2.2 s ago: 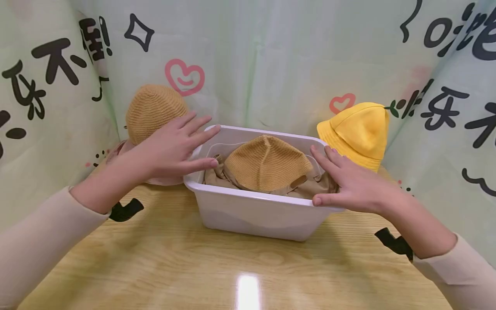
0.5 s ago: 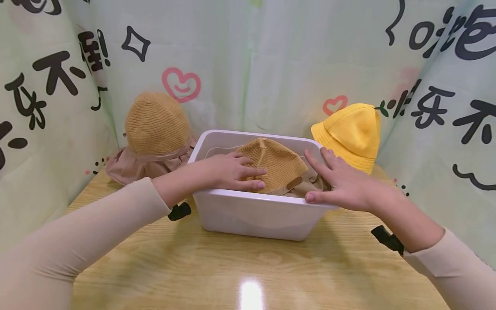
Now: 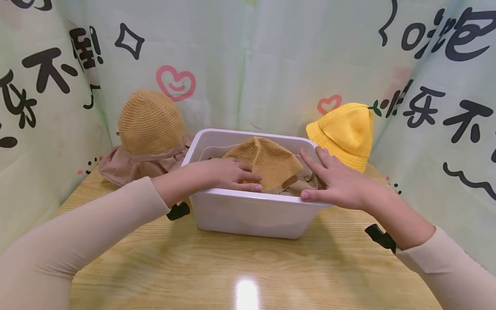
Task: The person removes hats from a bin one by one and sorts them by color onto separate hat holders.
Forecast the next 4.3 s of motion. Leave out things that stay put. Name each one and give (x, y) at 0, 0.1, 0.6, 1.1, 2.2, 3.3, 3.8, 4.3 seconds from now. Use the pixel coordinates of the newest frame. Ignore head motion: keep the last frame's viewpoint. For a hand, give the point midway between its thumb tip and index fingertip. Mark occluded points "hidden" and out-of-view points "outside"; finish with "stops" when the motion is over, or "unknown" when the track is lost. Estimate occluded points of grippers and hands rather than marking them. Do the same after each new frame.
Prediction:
woven straw hat with tan fabric brim: (268, 171) (268, 171) (265, 170) (265, 168) (261, 166) (265, 159) (258, 138) (239, 120)
left hand: (268, 183) (266, 184) (260, 189) (257, 184) (251, 163) (253, 138) (244, 101) (219, 81)

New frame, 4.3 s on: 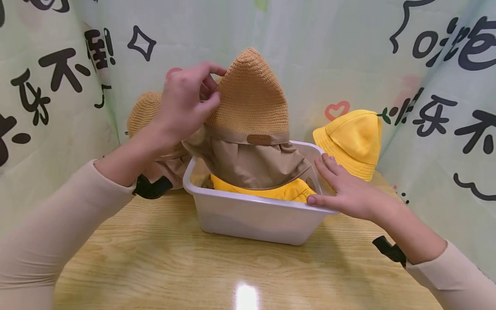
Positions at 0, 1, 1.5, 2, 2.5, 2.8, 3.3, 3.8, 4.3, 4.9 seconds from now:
woven straw hat with tan fabric brim: (248, 123) (205, 83) (190, 72) (178, 69) (163, 97) (161, 98) (165, 98) (181, 97) (188, 96) (197, 97)
left hand: (229, 84) (177, 43) (161, 28) (149, 27) (150, 53) (146, 57) (158, 56) (175, 58) (179, 56) (187, 58)

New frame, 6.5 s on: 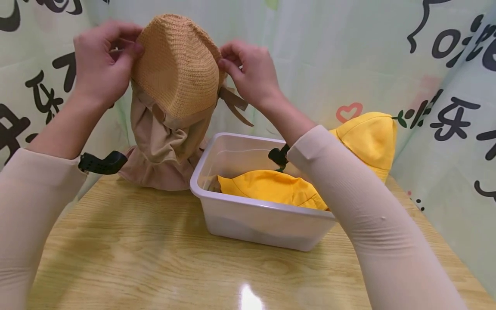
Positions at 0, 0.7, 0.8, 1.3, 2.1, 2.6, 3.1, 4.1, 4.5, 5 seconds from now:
woven straw hat with tan fabric brim: (173, 91) (170, 98) (169, 98) (167, 105) (169, 114) (170, 117) (172, 122) (172, 125) (171, 127) (172, 130)
left hand: (153, 41) (146, 47) (147, 47) (145, 57) (148, 71) (157, 68) (187, 85) (185, 92) (186, 96) (187, 100)
right hand: (225, 64) (219, 69) (220, 70) (214, 78) (212, 88) (208, 89) (193, 79) (185, 90) (186, 93) (187, 98)

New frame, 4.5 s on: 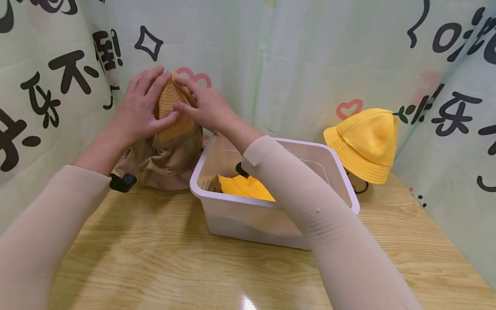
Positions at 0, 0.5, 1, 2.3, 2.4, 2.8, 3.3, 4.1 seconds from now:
woven straw hat with tan fabric brim: (168, 128) (169, 131) (171, 133) (171, 138) stops
left hand: (183, 96) (183, 100) (188, 102) (191, 108) (192, 109) (187, 103) (185, 110) (189, 116)
right hand: (182, 94) (184, 98) (188, 101) (191, 106) (191, 107) (183, 99) (180, 103) (184, 110)

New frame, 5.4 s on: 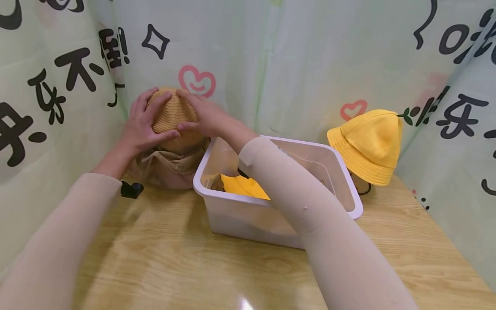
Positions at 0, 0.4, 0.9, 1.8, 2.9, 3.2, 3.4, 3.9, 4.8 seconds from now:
yellow bucket hat with green sprout: (248, 188) (248, 188) (248, 188) (248, 188) (248, 188) (248, 188) (248, 188) (248, 188) (276, 189)
left hand: (184, 115) (185, 112) (181, 113) (182, 109) (197, 114) (222, 140) (236, 163) (243, 180) (242, 178)
right hand: (186, 110) (185, 109) (182, 112) (184, 112) (225, 136) (245, 150) (255, 158) (269, 173) (272, 173)

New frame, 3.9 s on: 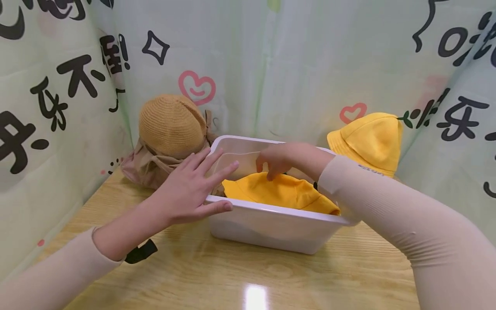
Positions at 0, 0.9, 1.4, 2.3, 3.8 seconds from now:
yellow bucket hat with green sprout: (279, 192) (276, 193) (277, 191) (280, 180) (295, 120)
right hand: (269, 176) (273, 177) (276, 177) (283, 154) (320, 85)

